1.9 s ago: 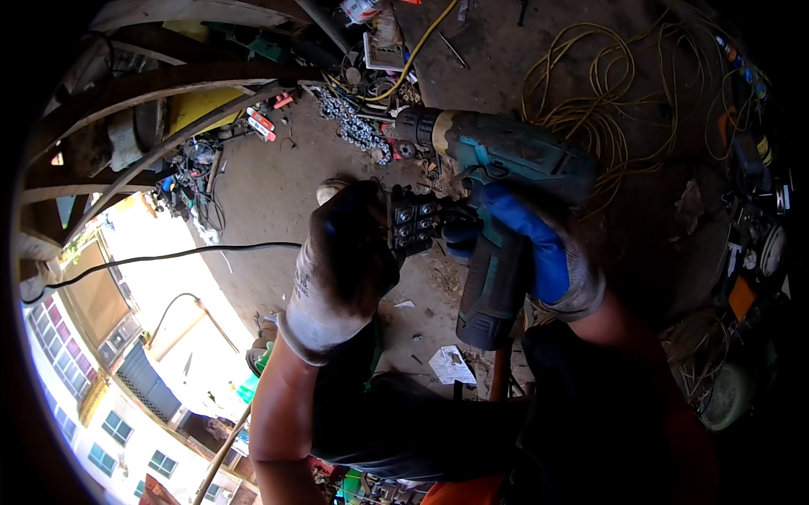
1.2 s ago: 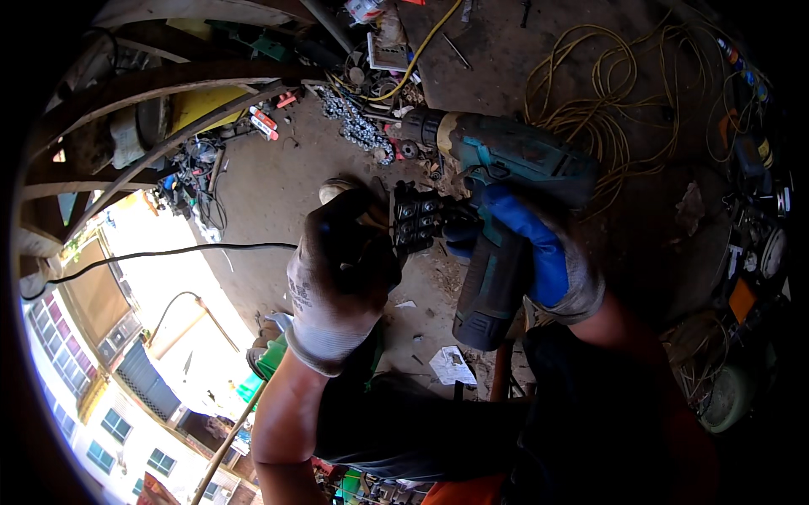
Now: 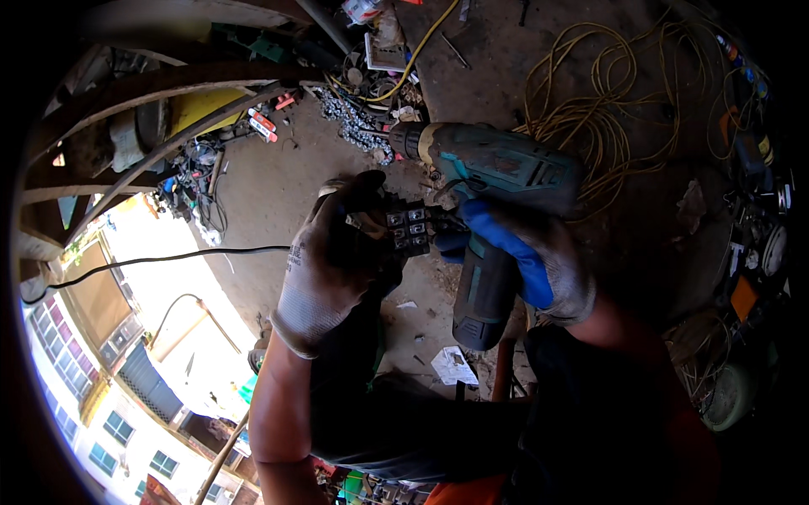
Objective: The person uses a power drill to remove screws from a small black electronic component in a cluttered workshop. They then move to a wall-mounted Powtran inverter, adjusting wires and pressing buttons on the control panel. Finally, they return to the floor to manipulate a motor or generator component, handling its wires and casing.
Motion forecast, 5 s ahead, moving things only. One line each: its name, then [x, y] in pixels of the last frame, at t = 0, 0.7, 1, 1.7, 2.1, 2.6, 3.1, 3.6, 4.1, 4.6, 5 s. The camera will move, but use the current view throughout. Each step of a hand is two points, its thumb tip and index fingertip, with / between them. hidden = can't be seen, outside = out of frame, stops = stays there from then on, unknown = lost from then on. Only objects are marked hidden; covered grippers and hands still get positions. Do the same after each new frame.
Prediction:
teal cordless drill: [501, 172] [544, 245] [506, 282] [506, 278] [508, 281] [502, 280] [492, 291] [506, 276] stops
black terminal block: [408, 227] [360, 208] [352, 206] [356, 206] [355, 207] [354, 210] [351, 214] stops
black power cable: [177, 254] [147, 271] [145, 261] [147, 257] [148, 254] [150, 255] [148, 260] [149, 269] stops
left hand: [384, 251]/[379, 185] [349, 230]/[339, 182] [345, 223]/[331, 178] [342, 226]/[332, 179] [339, 228]/[332, 181] [342, 231]/[332, 181] [349, 236]/[328, 202] [343, 244]/[325, 213] [341, 244]/[329, 207] [341, 247]/[337, 210] [342, 244]/[329, 203]
right hand: [491, 214]/[471, 189] [540, 239]/[551, 207] [563, 251]/[593, 253] [545, 270]/[591, 278] [544, 288]/[580, 297] [558, 284]/[589, 284] [554, 291]/[587, 290] [555, 280]/[590, 278] [546, 284]/[582, 279] [552, 277]/[591, 280] [553, 272]/[589, 282]

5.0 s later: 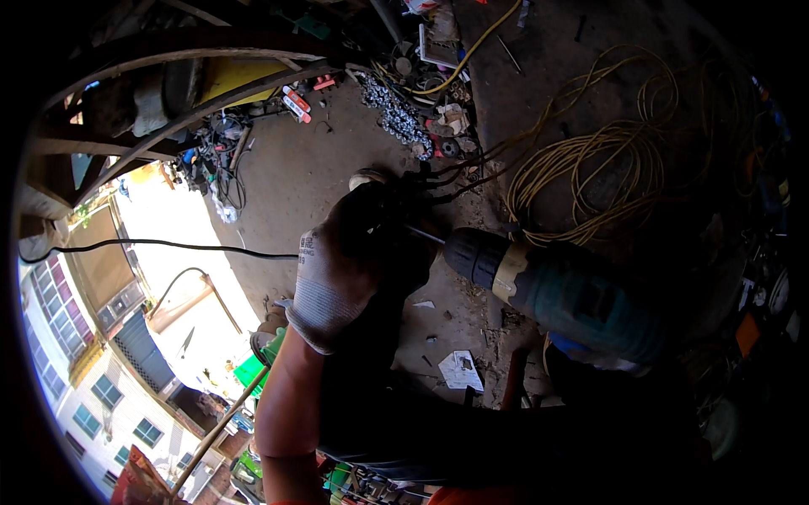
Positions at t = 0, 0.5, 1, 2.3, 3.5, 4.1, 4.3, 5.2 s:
teal cordless drill: [554, 290] [552, 291] [548, 297] [543, 301] [602, 254] [553, 180] [552, 182] [552, 192]
black terminal block: [399, 208] [401, 208] [401, 205] [404, 209] [402, 208] [448, 223] [446, 223] [448, 237]
left hand: [387, 236]/[377, 192] [388, 236]/[379, 190] [389, 234]/[379, 188] [380, 231]/[381, 196] [400, 232]/[389, 197] [403, 256]/[395, 202] [396, 242]/[396, 214] [398, 264]/[402, 244]
right hand: [599, 288]/[633, 301] [594, 284]/[628, 302] [611, 284]/[643, 308] [599, 288]/[636, 318] [590, 307]/[567, 280] [558, 229]/[532, 210] [558, 236]/[534, 215] [550, 255]/[533, 223]

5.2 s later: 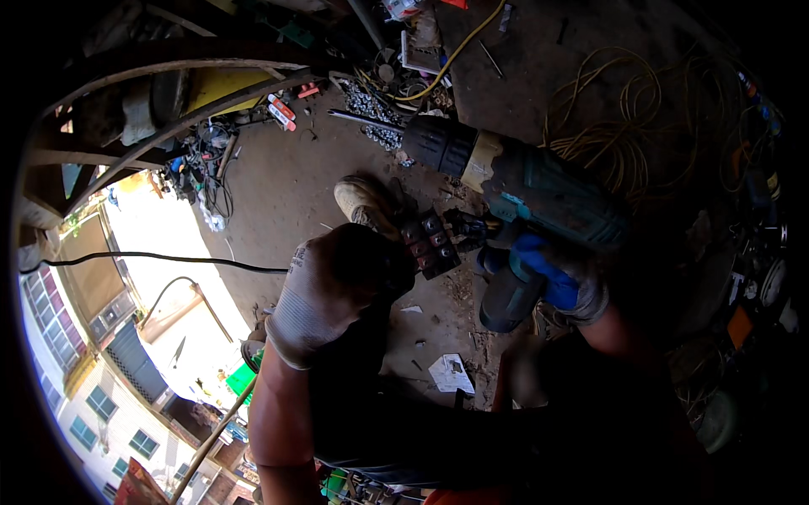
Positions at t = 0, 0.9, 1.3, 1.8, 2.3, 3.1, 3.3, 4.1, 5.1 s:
teal cordless drill: [531, 196] [533, 191] [533, 192] [539, 185] [535, 188] [535, 187] [534, 187] [543, 181] [542, 186]
black terminal block: [429, 244] [434, 250] [434, 252] [439, 245] [439, 254] [440, 255] [439, 256] [444, 238] [443, 234]
black power cable: [164, 258] [169, 250] [170, 249] [172, 253] [176, 247] [178, 252] [178, 255] [186, 233] [185, 257]
left hand: [380, 271]/[384, 251] [392, 273]/[398, 255] [393, 278]/[396, 257] [397, 273]/[400, 253] [404, 286]/[401, 263] [400, 281]/[406, 260] [402, 280]/[404, 261] [397, 267]/[400, 248] [395, 252]/[402, 234]
right hand: [530, 258]/[512, 227] [538, 244]/[517, 219] [537, 237]/[515, 221] [540, 235]/[522, 218] [542, 236]/[519, 219] [540, 233]/[519, 217] [537, 231]/[517, 216] [548, 228]/[533, 213] [546, 232]/[526, 214]

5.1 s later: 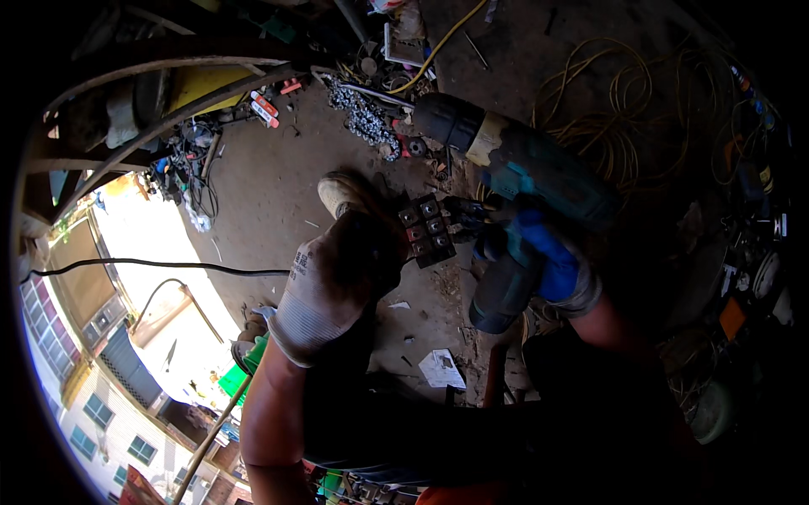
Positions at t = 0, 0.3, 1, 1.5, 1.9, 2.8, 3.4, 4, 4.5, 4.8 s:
teal cordless drill: [528, 179] [529, 187] [518, 205] [574, 270] [551, 298] [542, 317] [537, 324] [529, 329] [525, 330] [501, 340]
black terminal block: [426, 231] [423, 238] [421, 268] [393, 259] [387, 258] [392, 264] [390, 263] [391, 257] [389, 254] [384, 244]
black power cable: [164, 264] [158, 260] [161, 262] [161, 245] [158, 245] [164, 253] [166, 246] [165, 245] [164, 246] [162, 252]
left hand: [377, 251]/[383, 232] [362, 254]/[375, 203] [393, 302]/[399, 215] [363, 274]/[369, 217] [365, 276]/[365, 213] [372, 300]/[377, 233] [375, 289]/[379, 226] [375, 283]/[375, 230] [385, 281]/[377, 227] [380, 261]/[363, 220]
right hand: [533, 226]/[512, 208] [527, 245]/[503, 218] [522, 264]/[491, 222] [590, 263]/[599, 204] [592, 226]/[588, 255] [571, 261]/[548, 317] [581, 280]/[559, 347] [580, 286]/[559, 357] [567, 289]/[545, 365] [557, 284]/[532, 364]

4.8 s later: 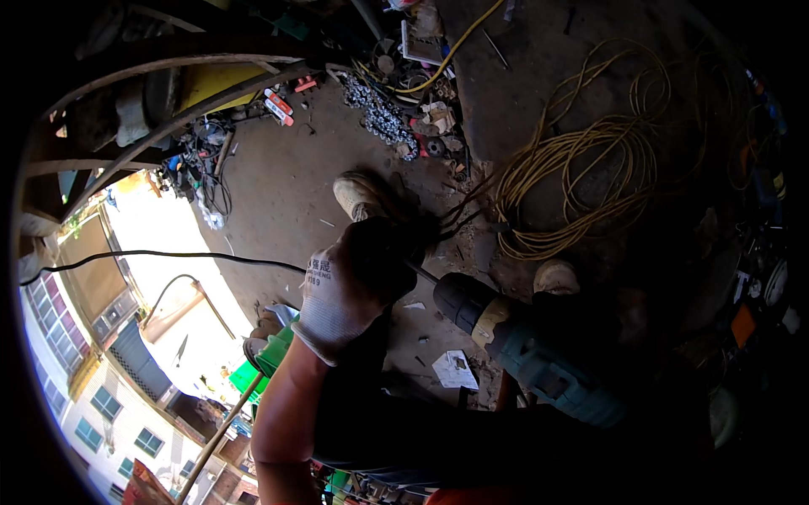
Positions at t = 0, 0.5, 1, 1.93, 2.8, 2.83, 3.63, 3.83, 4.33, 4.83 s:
teal cordless drill: [525, 351] [537, 336] [536, 340] hidden [663, 259] stops
black terminal block: [404, 247] [408, 243] [409, 245] [395, 194] [422, 102] [430, 97] hidden hidden hidden hidden
bundle of yellow wires: [575, 177] [575, 177] [575, 177] [575, 177] hidden hidden hidden hidden hidden [548, 106]
black power cable: [174, 254] [178, 250] [179, 250] [159, 242] [70, 279] [67, 269] hidden hidden hidden hidden
left hand: [401, 264]/[383, 222] [403, 261]/[386, 228] [400, 260]/[387, 228] [368, 223]/[374, 183] [232, 229]/[244, 98] [222, 203]/[239, 64] unknown
right hand: [580, 294]/[554, 375] [563, 295]/[543, 362] [555, 284]/[541, 353] [656, 282]/[684, 273] unknown

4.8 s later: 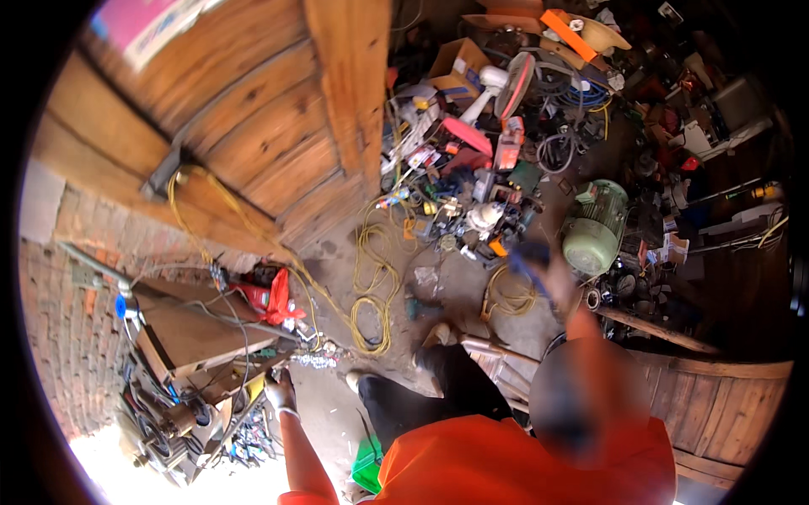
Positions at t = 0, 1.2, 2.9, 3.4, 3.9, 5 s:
right hand: [515, 262]/[515, 250] [553, 184]/[552, 181] unknown

